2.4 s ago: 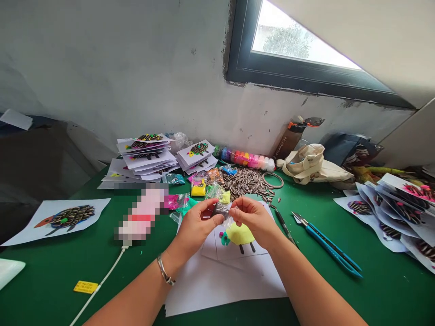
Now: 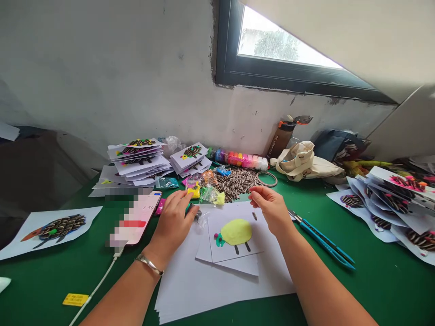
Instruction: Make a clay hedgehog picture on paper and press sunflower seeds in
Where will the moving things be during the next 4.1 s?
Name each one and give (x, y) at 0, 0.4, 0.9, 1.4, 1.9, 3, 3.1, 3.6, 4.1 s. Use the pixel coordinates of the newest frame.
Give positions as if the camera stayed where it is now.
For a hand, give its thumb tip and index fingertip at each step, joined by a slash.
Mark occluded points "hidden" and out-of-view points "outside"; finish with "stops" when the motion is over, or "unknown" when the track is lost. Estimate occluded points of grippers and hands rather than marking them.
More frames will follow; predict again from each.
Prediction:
paper card with yellow clay hedgehog: (235, 233) (235, 233) (235, 233) (236, 232) (237, 231) (231, 239) (231, 239) stops
sunflower seed: (254, 216) (254, 216) (254, 214) (254, 213) (254, 211) (227, 227) (227, 227) hidden hidden
left hand: (196, 205)/(195, 194) (201, 214)/(200, 202) (211, 221)/(218, 218) (218, 238)/(219, 231) (218, 243)/(221, 230) (221, 237)/(223, 237) (221, 236)/(222, 239) (222, 238)/(220, 246) (223, 243)/(218, 248)
right hand: (251, 192)/(248, 191) (255, 207)/(251, 208) (258, 211)/(251, 212) (253, 202)/(251, 204) (254, 207)/(253, 206) (232, 224)/(226, 227) (231, 224)/(225, 228) (229, 225)/(227, 233) (229, 227)/(228, 236)

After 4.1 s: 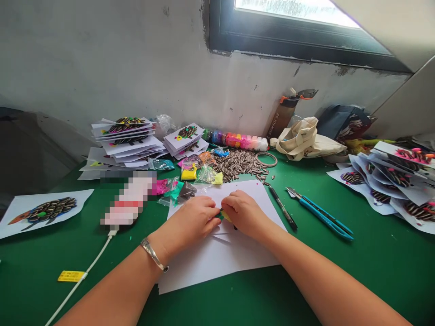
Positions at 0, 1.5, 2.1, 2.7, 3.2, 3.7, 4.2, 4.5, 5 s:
paper card with yellow clay hedgehog: (225, 218) (231, 210) (229, 207) stops
sunflower seed: hidden hidden (231, 203) (226, 210) stops
left hand: (220, 220)/(216, 225) (217, 211)/(217, 212) (219, 210)/(218, 215) (219, 212)/(218, 221) (219, 217)/(216, 225) (221, 220)/(216, 224) (221, 223)/(215, 224) (220, 222)/(216, 222) (217, 215)/(217, 215)
right hand: (226, 205)/(225, 214) (229, 179)/(225, 182) (235, 200)/(232, 202) (232, 207)/(224, 212) (229, 208)/(224, 214) (228, 210)/(227, 217) (232, 209)/(233, 218) (238, 200)/(234, 205) (227, 179)/(225, 184)

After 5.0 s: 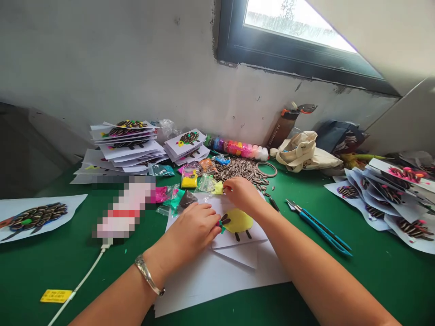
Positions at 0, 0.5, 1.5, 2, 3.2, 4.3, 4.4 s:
left hand: (220, 227)/(219, 227) (219, 222)/(218, 227) (222, 234)/(222, 233) (221, 234)/(223, 229) (222, 237)/(224, 234) stops
right hand: (229, 188)/(226, 194) (241, 191)/(235, 193) (236, 223)/(227, 227) (232, 226)/(225, 229) (232, 223)/(232, 229) (230, 217)/(230, 224) (230, 216)/(229, 223)

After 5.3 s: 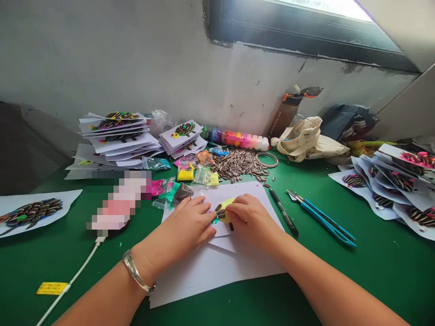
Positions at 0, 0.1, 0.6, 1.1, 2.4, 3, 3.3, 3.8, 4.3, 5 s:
left hand: (214, 228)/(214, 224) (214, 227)/(213, 224) (213, 224)/(214, 220) (212, 222)/(213, 219) (210, 222)/(215, 212) (210, 220)/(213, 216) (209, 216)/(215, 210) (212, 219)/(218, 210) (208, 212)/(212, 211) (211, 217)/(217, 207)
right hand: (233, 212)/(228, 219) (233, 212)/(227, 219) (230, 218)/(219, 217) (224, 222)/(214, 218) (237, 207)/(229, 203) (250, 194)/(244, 192) (252, 195)/(243, 190) (247, 197)/(237, 197) (216, 179)/(215, 184) (227, 195)/(219, 195)

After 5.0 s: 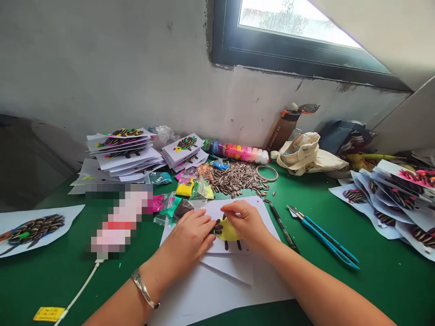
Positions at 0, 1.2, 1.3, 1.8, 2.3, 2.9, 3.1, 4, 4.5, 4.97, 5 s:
bag of pale yellow clay: (205, 190) (205, 190) (205, 190) (205, 190) (205, 190) (207, 190) (208, 189) (219, 194) stops
right hand: (229, 212)/(220, 212) (228, 220)/(225, 222) (228, 219)/(225, 222) (226, 219)/(222, 222) (230, 203)/(224, 206) (214, 193)/(214, 198) (215, 193)/(214, 196) (231, 223)/(226, 226) (227, 223)/(223, 227) (231, 222)/(227, 225) (232, 222)/(228, 226)

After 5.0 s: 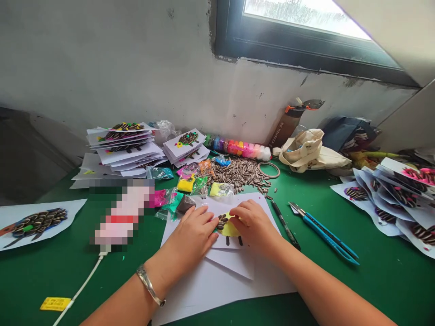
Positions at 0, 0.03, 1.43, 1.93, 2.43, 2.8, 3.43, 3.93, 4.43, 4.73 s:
bag of pale yellow clay: (220, 190) (220, 190) (220, 190) (220, 190) (211, 189) (203, 190) (196, 176) (187, 179) stops
right hand: (233, 218)/(228, 220) (233, 217)/(229, 221) (225, 220)/(227, 226) (243, 198)/(238, 201) (224, 188)/(221, 182) (219, 185)/(213, 173) (205, 178)/(200, 177) (208, 192)/(203, 193) (214, 193)/(215, 196) (239, 198)/(233, 201)

